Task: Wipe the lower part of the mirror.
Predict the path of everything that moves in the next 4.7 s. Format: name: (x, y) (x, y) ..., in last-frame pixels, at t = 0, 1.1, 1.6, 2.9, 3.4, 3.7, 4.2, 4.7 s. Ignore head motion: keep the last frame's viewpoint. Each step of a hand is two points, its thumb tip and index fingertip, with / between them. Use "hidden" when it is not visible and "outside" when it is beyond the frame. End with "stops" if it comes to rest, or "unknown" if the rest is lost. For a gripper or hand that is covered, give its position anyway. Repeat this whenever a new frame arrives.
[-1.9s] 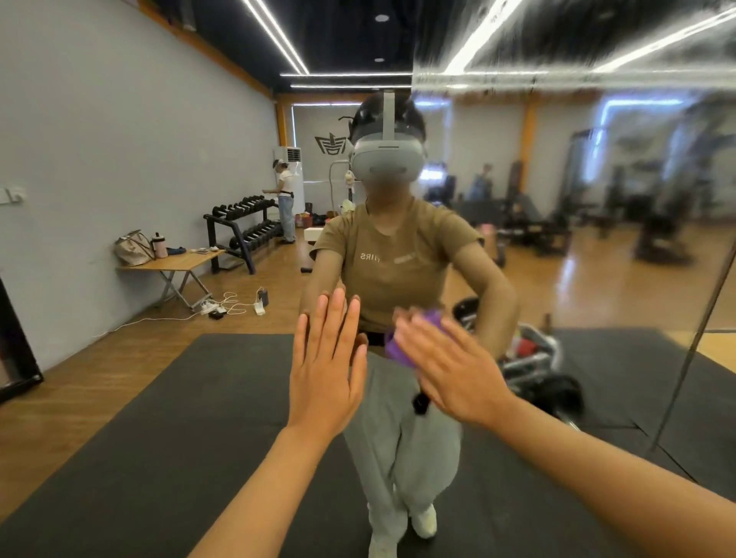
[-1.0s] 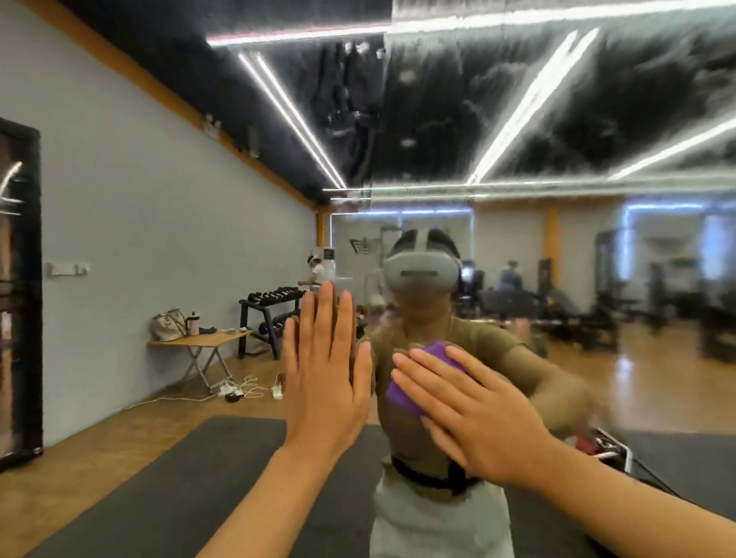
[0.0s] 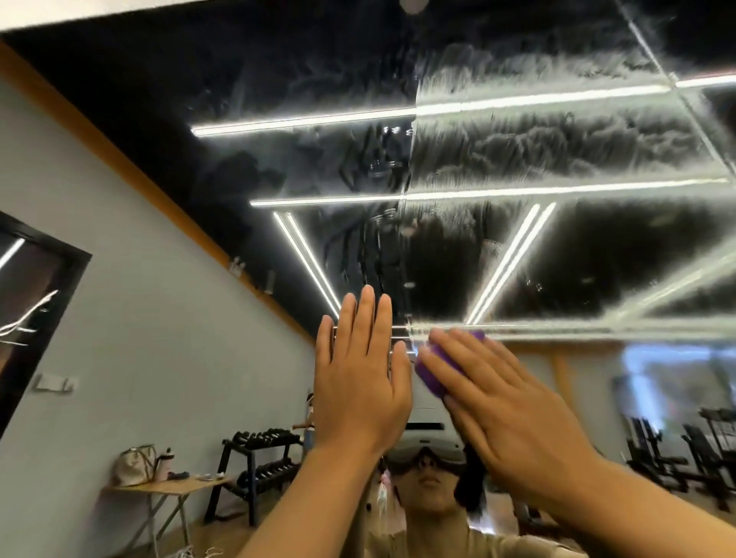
purple sponge: (450, 361) (520, 262) (558, 377) (560, 236) (641, 406) (626, 249) (687, 410) (666, 260)
left hand: (397, 343)/(383, 292) (429, 345)/(384, 286) (438, 350)/(400, 293) (443, 351)/(406, 298) stops
right hand: (446, 391)/(426, 339) (511, 284)/(501, 241) (548, 415)/(528, 354) (539, 248)/(536, 207) (627, 454)/(605, 382) (601, 263)/(605, 217) (658, 442)/(650, 367) (639, 275)/(640, 224)

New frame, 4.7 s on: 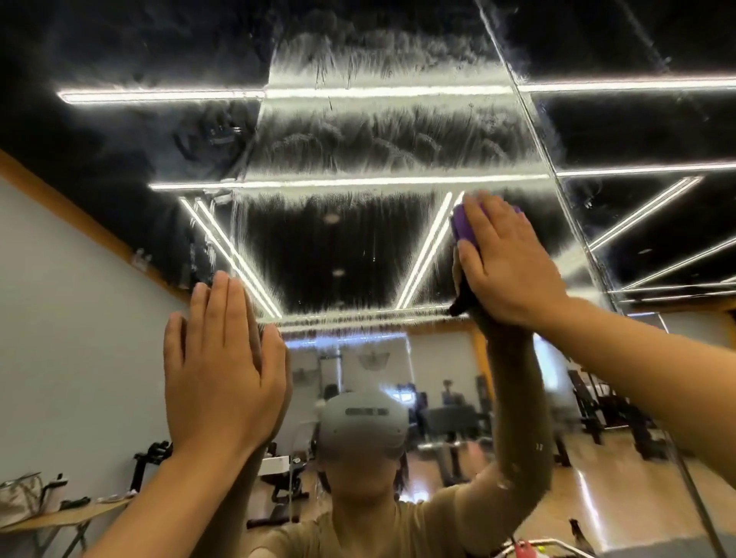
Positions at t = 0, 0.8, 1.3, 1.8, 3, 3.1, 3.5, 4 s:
purple sponge: (485, 227) (528, 306) (528, 203) (563, 347) (536, 295) (531, 252) (564, 317) (576, 352)
left hand: (271, 325)/(231, 274) (270, 328)/(252, 277) (278, 332)/(275, 280) (285, 328)/(273, 279) (285, 327)/(272, 277) (288, 328)/(274, 277) (283, 329)/(271, 277) (308, 336)/(276, 281)
right hand: (462, 241)/(469, 194) (512, 332)/(505, 275) (505, 214)/(516, 178) (535, 371)/(533, 305) (516, 318)/(510, 265) (511, 269)/(510, 222) (538, 339)/(541, 280) (546, 377)/(550, 310)

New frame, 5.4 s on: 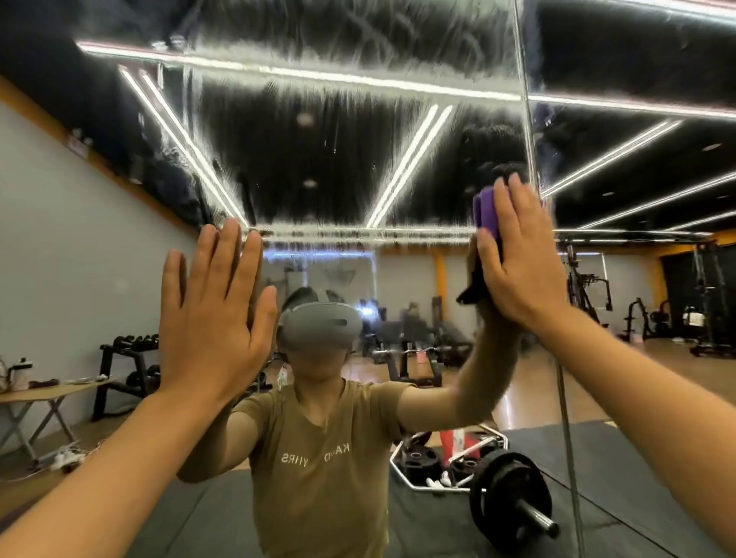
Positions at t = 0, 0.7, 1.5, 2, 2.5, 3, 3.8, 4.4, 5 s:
purple sponge: (504, 213) (480, 208) (480, 334) (451, 255) (425, 300) (411, 309) (446, 228) (419, 356) (365, 480)
left hand: (268, 285)/(247, 226) (267, 286)/(245, 227) (266, 284)/(245, 226) (266, 285)/(245, 227) (267, 287)/(244, 226) (266, 288)/(246, 229) (264, 291)/(244, 232) (263, 292)/(244, 233) (239, 323)/(240, 259)
right hand: (480, 233)/(501, 185) (454, 226)/(472, 174) (453, 354)/(463, 296) (426, 274)/(438, 223) (402, 325)/(403, 268) (392, 336)/(389, 284) (427, 247)/(437, 199) (419, 387)/(388, 343) (353, 514)/(308, 469)

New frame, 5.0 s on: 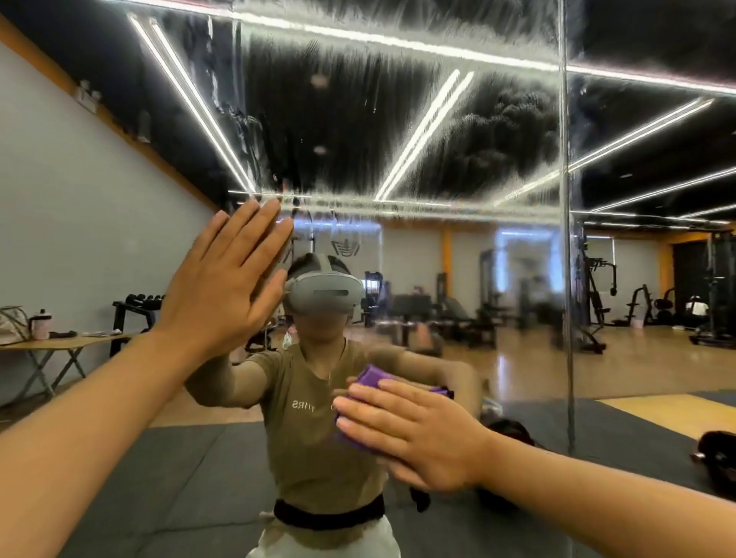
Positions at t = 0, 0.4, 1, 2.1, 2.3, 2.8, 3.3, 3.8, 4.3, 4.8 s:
purple sponge: (389, 412) (380, 263) (363, 412) (297, 413) (290, 364) (277, 142) (273, 341) (281, 75) (280, 380) (292, 190)
left hand: (283, 268)/(283, 210) (269, 281)/(270, 226) (255, 286)/(256, 232) (217, 310)/(209, 252) (196, 322)/(192, 262) (188, 329)/(181, 269) (183, 329)/(176, 270) (183, 330)/(179, 271) (182, 331)/(175, 273) (192, 349)/(171, 288)
right hand: (376, 439)/(340, 399) (381, 289)/(353, 246) (356, 451)/(308, 415) (302, 459)/(252, 436) (297, 395)/(247, 374) (261, 176)/(255, 122) (277, 369)/(233, 340) (264, 105)/(260, 51) (279, 417)/(233, 387) (276, 220)/(271, 171)

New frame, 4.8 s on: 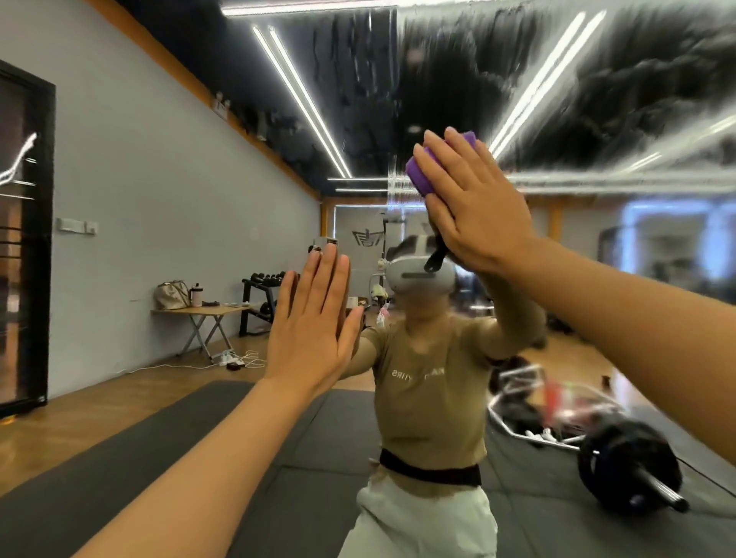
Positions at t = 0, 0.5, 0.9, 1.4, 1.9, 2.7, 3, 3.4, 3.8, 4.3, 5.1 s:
purple sponge: (443, 163) (420, 445) (431, 281) (437, 447) (476, 304) (550, 398) (557, 258) (565, 456) (579, 343) (598, 434) (582, 344)
left hand: (356, 306)/(339, 255) (339, 368)/(326, 318) (341, 371)/(328, 318) (358, 369)/(328, 320) (380, 381)/(357, 327) (379, 377)/(352, 328) (379, 376)/(352, 327) (398, 372)/(354, 326) (404, 376)/(371, 329) (402, 386)/(372, 337) (419, 386)/(372, 338)
right hand: (429, 193)/(423, 147) (405, 477)/(366, 444) (429, 307)/(405, 269) (426, 484)/(384, 444) (477, 331)/(455, 285) (525, 420)/(535, 372) (534, 281)/(551, 231) (539, 474)/(549, 427) (550, 362)/(567, 313) (563, 452)/(583, 400) (549, 361)/(572, 313)

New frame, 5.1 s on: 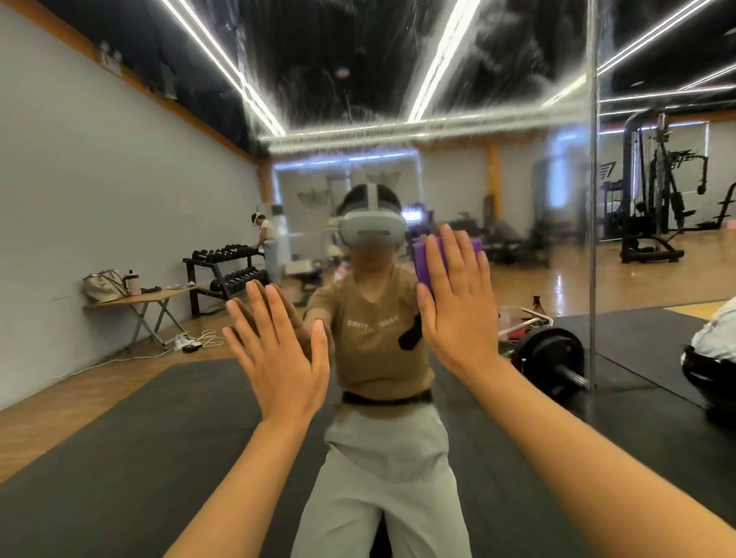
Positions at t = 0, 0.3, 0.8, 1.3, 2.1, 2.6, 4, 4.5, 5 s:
purple sponge: (449, 260) (462, 373) (481, 185) (529, 361) (556, 310) (556, 229) (551, 356) (551, 421) (545, 339)
left hand: (315, 322)/(264, 286) (318, 321)/(265, 285) (319, 320)/(264, 286) (318, 321)/(264, 287) (317, 320)/(264, 289) (317, 321)/(265, 289) (333, 379)/(301, 336) (334, 395)/(307, 354) (335, 396)/(307, 354)
right hand: (424, 280)/(438, 234) (445, 396)/(444, 353) (459, 203)/(475, 154) (508, 379)/(520, 337) (532, 326)/(557, 283) (532, 245)/(559, 198) (525, 374)/(545, 330) (526, 437)/(540, 391) (522, 357)/(540, 314)

